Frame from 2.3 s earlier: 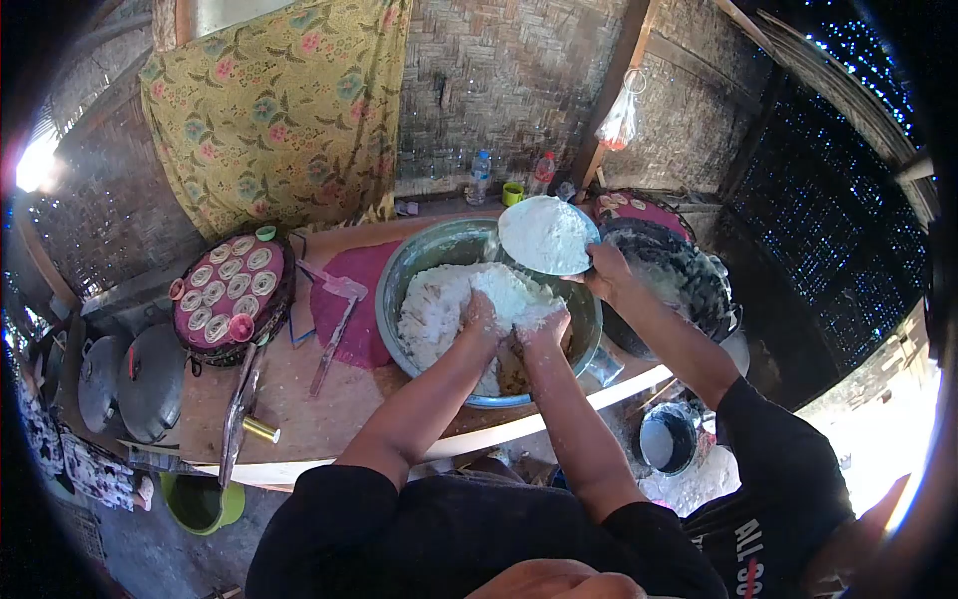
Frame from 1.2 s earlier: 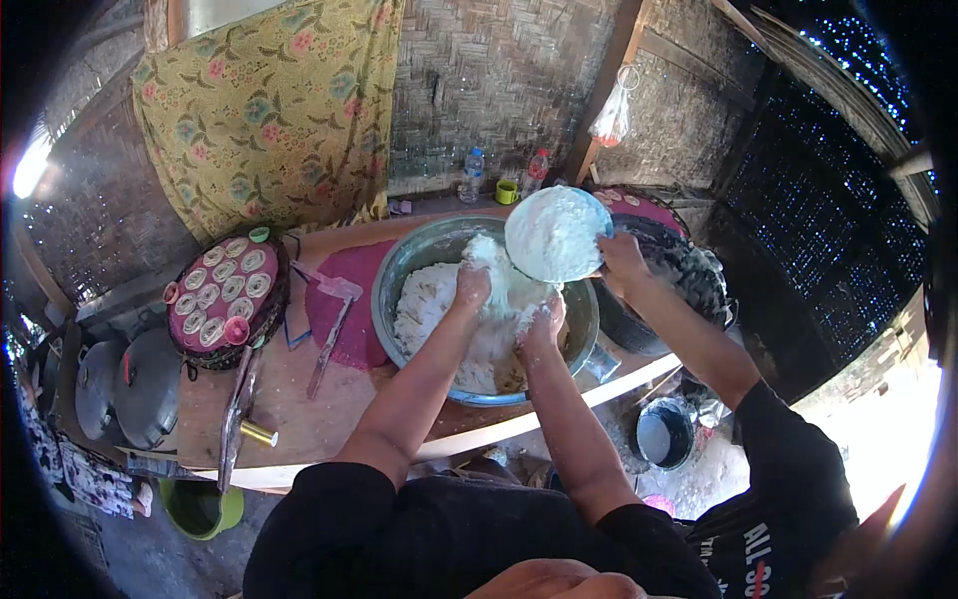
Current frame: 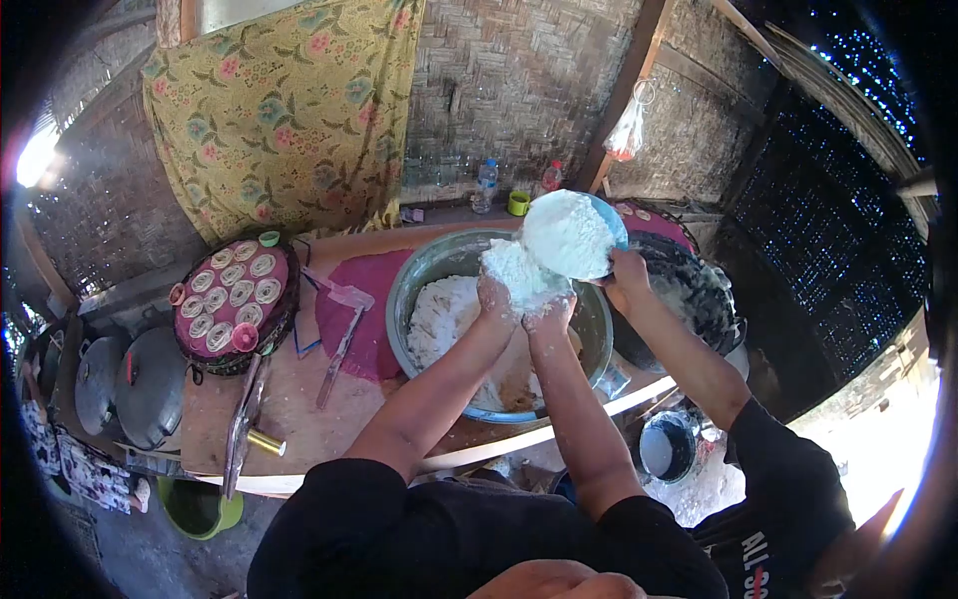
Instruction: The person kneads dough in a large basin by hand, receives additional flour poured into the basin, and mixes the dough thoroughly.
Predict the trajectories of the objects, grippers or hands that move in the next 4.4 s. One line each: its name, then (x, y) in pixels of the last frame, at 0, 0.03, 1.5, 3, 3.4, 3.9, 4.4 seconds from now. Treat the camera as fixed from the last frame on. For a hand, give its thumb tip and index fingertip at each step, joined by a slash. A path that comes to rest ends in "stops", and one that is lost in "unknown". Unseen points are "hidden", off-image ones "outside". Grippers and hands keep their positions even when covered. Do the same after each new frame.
white floury dough: (482, 317) (481, 318) (491, 336) (490, 336) (488, 317) (484, 350) (490, 338)
left hand: (515, 262)/(521, 256) (513, 261)/(518, 256) (484, 325)/(496, 290) (474, 295)/(473, 294) (470, 300)/(476, 285) (484, 290)/(479, 295) (484, 306)/(486, 304)
right hand: (562, 275)/(548, 256) (560, 275)/(546, 255) (526, 332)/(521, 305) (493, 323)/(496, 299) (508, 296)/(510, 283) (492, 283)/(493, 283) (495, 312)/(494, 305)

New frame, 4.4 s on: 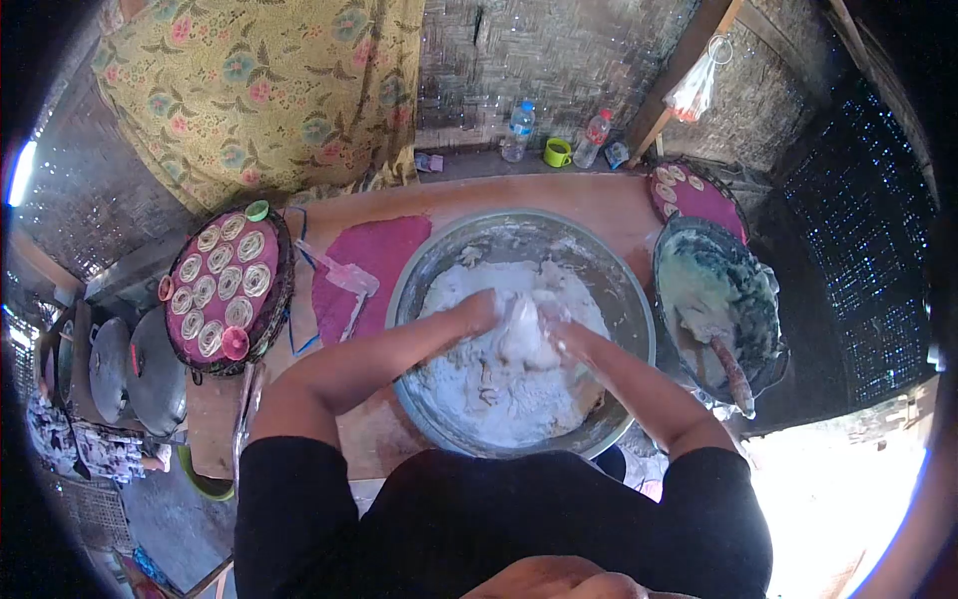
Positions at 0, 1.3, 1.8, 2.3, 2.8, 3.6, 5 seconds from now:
left hand: (508, 312)/(511, 306) (523, 315)/(530, 318) (500, 285)/(474, 271) (509, 256)/(506, 272) (489, 372)/(488, 356) (522, 298)/(526, 292) (502, 321)/(491, 307)
right hand: (520, 326)/(520, 309) (526, 325)/(519, 317) (544, 275)/(537, 270) (509, 303)/(499, 289) (550, 374)/(540, 351) (545, 321)/(543, 304) (551, 305)/(549, 285)

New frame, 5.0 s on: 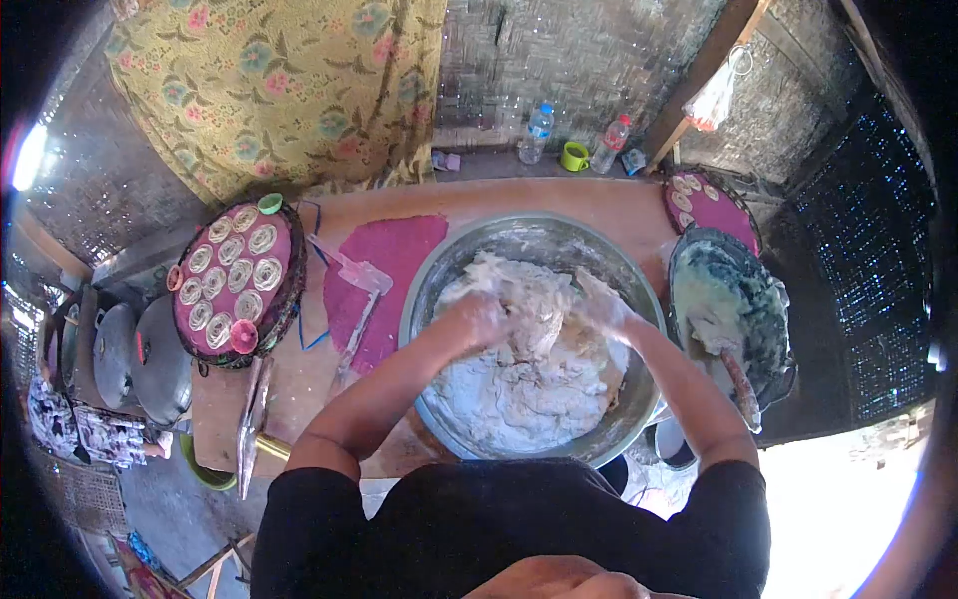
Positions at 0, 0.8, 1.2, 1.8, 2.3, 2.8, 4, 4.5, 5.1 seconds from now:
white floury dough: (524, 352) (518, 366) (528, 360) (532, 361) (534, 359) (533, 354) (523, 365) (506, 375) (528, 365)
left hand: (517, 327)/(506, 312) (521, 284)/(507, 284) (548, 406)/(525, 373) (552, 306)/(551, 299) (527, 316)/(546, 320) (549, 390)/(548, 376) (530, 320)/(510, 292) (514, 272)/(497, 276) (546, 430)/(543, 391)
right hand: (566, 312)/(565, 291) (492, 353)/(494, 341) (581, 374)/(591, 344) (580, 280)/(561, 290) (554, 356)/(547, 343) (575, 373)/(579, 352) (555, 305)/(556, 285) (507, 309)/(511, 313) (574, 414)/(572, 376)

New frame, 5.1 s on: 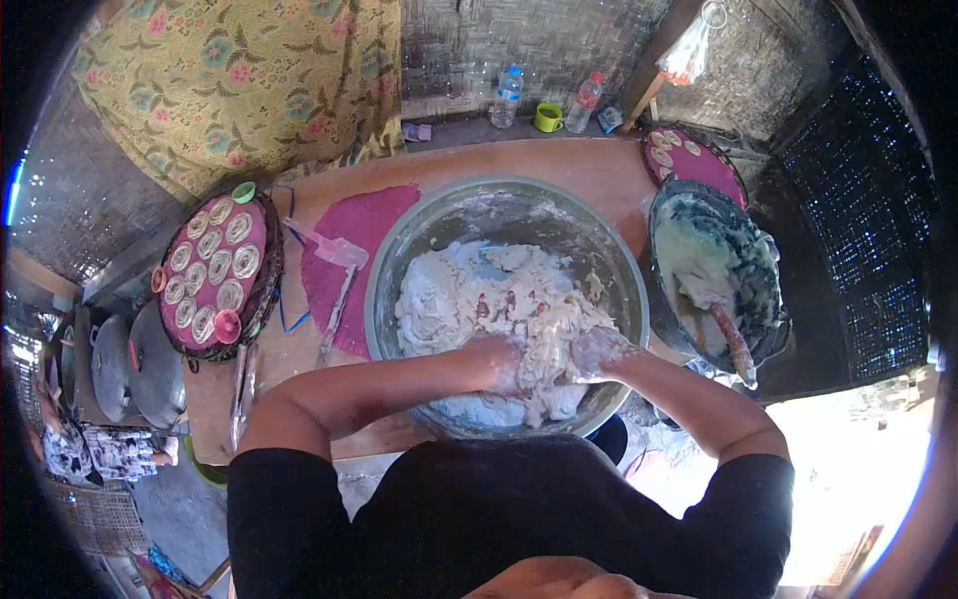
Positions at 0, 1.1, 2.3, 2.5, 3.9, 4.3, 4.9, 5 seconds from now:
white floury dough: (506, 326) (506, 323) (504, 322) (504, 316) (488, 323) (498, 324) (480, 323) (476, 333)
left hand: (528, 393)/(524, 352) (449, 378)/(459, 348) (487, 398)/(490, 369) (512, 388)/(505, 371) (452, 306)/(449, 290) (471, 300)/(467, 278) (468, 214)/(450, 205) (463, 209)/(446, 201)
right hand: (558, 375)/(553, 335) (539, 378)/(549, 320) (570, 395)/(560, 354) (567, 377)/(558, 345) (489, 292)/(488, 278) (494, 304)/(501, 279) (449, 256)/(446, 249) (429, 275)/(430, 270)

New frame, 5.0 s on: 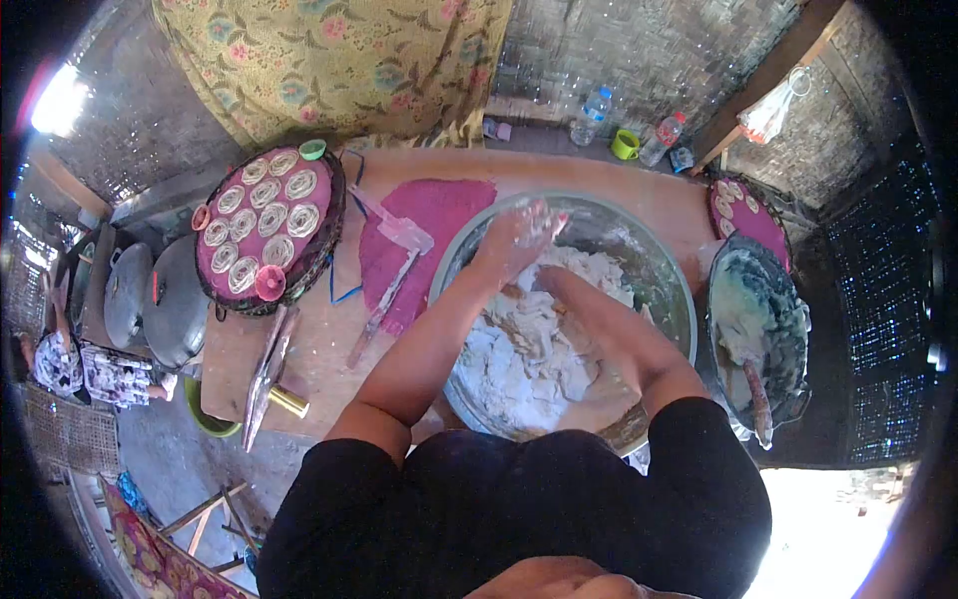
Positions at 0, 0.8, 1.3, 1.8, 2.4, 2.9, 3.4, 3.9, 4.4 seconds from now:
white floury dough: (531, 344) (562, 355) (564, 334) (566, 321) (572, 317) (566, 309) (573, 299) (579, 332) (565, 325)
left hand: (559, 223)/(539, 211) (557, 241)/(563, 245) (546, 418)/(572, 350) (592, 284)/(594, 264) (542, 323)/(547, 299) (547, 325)/(552, 288) (601, 366)/(583, 351) (577, 281)/(567, 256) (580, 243)/(578, 254)
right hand: (500, 278)/(497, 272) (599, 362)/(591, 328) (604, 408)/(605, 347) (603, 296)/(604, 279) (590, 334)/(593, 315) (641, 273)/(624, 282) (553, 237)/(568, 241) (633, 330)/(649, 312) (625, 245)/(607, 256)

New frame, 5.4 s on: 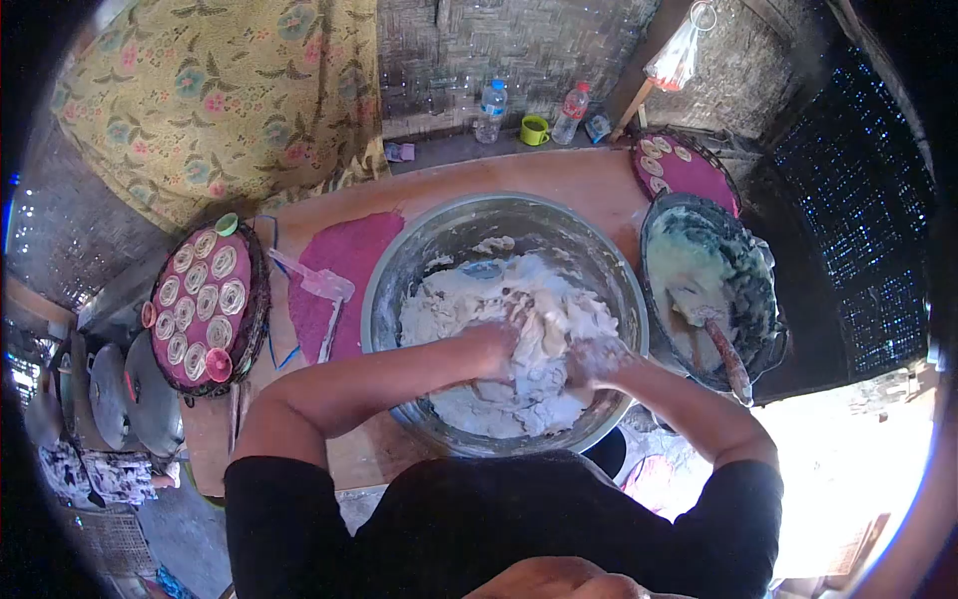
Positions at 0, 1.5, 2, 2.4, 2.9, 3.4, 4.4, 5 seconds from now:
left hand: (518, 382)/(509, 343) (486, 265)/(473, 261) (501, 234)/(510, 247) (479, 334)/(489, 308) (488, 344)/(483, 331) (497, 275)/(498, 266) (484, 310)/(484, 298) (449, 301)/(442, 295)
right hand: (553, 380)/(568, 349) (563, 274)/(554, 283) (517, 246)/(499, 251) (510, 339)/(513, 324) (533, 351)/(528, 320) (532, 309)/(530, 289) (511, 330)/(503, 307) (544, 288)/(547, 287)

